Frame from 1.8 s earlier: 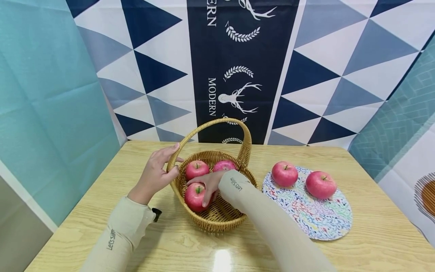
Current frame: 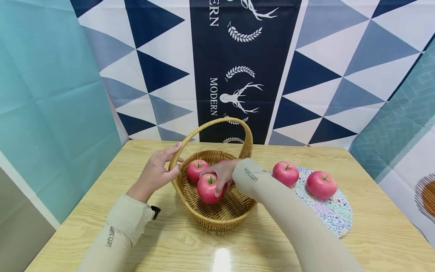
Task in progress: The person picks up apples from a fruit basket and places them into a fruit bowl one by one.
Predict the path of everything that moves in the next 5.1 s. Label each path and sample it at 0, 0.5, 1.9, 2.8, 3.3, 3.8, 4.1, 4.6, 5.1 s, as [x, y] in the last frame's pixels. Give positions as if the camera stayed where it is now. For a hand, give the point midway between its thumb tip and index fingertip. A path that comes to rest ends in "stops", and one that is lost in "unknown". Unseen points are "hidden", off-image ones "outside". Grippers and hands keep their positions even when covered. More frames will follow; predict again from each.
large red apple: [211, 188] [228, 183] [289, 182] [319, 200] [336, 206] [337, 213] [338, 216] stops
right hand: [215, 187] [231, 182] [291, 181] [323, 200] [336, 203] [340, 211] stops

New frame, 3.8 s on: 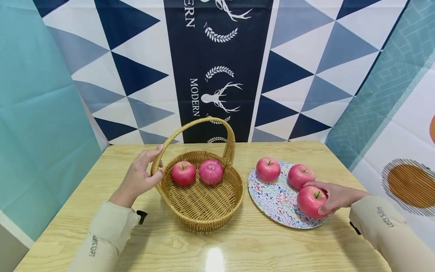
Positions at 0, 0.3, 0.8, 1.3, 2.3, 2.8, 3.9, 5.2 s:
right hand: [319, 200] [318, 202] [322, 203] [320, 202] [314, 184] [299, 171] [256, 161] [203, 151]

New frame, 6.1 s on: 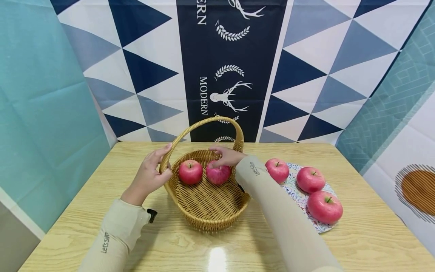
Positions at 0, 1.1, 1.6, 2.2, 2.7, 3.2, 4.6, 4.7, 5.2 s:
pink apple: [219, 172] [214, 175] [214, 176] [215, 173] [220, 165] [222, 166] [232, 175] [235, 173] [249, 171]
right hand: [217, 157] [216, 172] [216, 174] [216, 172] [222, 164] [223, 166] [234, 175] [237, 173] [251, 171]

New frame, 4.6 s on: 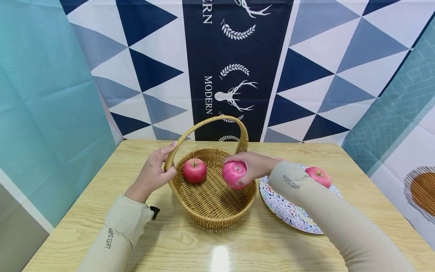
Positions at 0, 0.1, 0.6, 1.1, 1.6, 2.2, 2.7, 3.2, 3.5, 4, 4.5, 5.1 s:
pink apple: [237, 174] [239, 172] [254, 171] [269, 173] [285, 173] [299, 179] [302, 182] [301, 190] [296, 193] stops
right hand: [238, 174] [241, 172] [255, 170] [270, 171] [286, 173] [300, 179] [303, 181] [301, 189] [296, 191] stops

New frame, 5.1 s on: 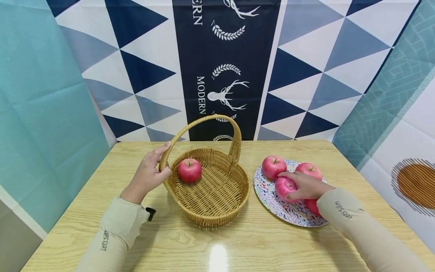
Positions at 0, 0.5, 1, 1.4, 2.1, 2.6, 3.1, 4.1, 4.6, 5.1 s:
right hand: [289, 189] [291, 187] [290, 179] [285, 172] [270, 166] [255, 163] [240, 162] [203, 159] [196, 150] [194, 160]

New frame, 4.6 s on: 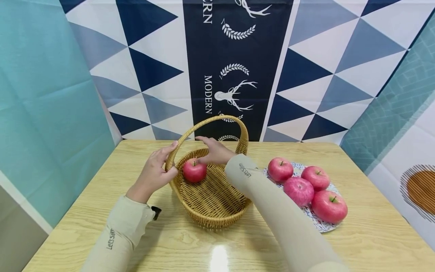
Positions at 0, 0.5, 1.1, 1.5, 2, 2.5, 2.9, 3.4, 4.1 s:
small red apple: [194, 171] [194, 171] [194, 170] [194, 170] [193, 170] [195, 173] [195, 170] [201, 168] [219, 180]
right hand: [202, 150] [199, 160] [198, 165] [198, 168] [198, 169] [199, 174] [201, 171] [208, 169] [225, 179]

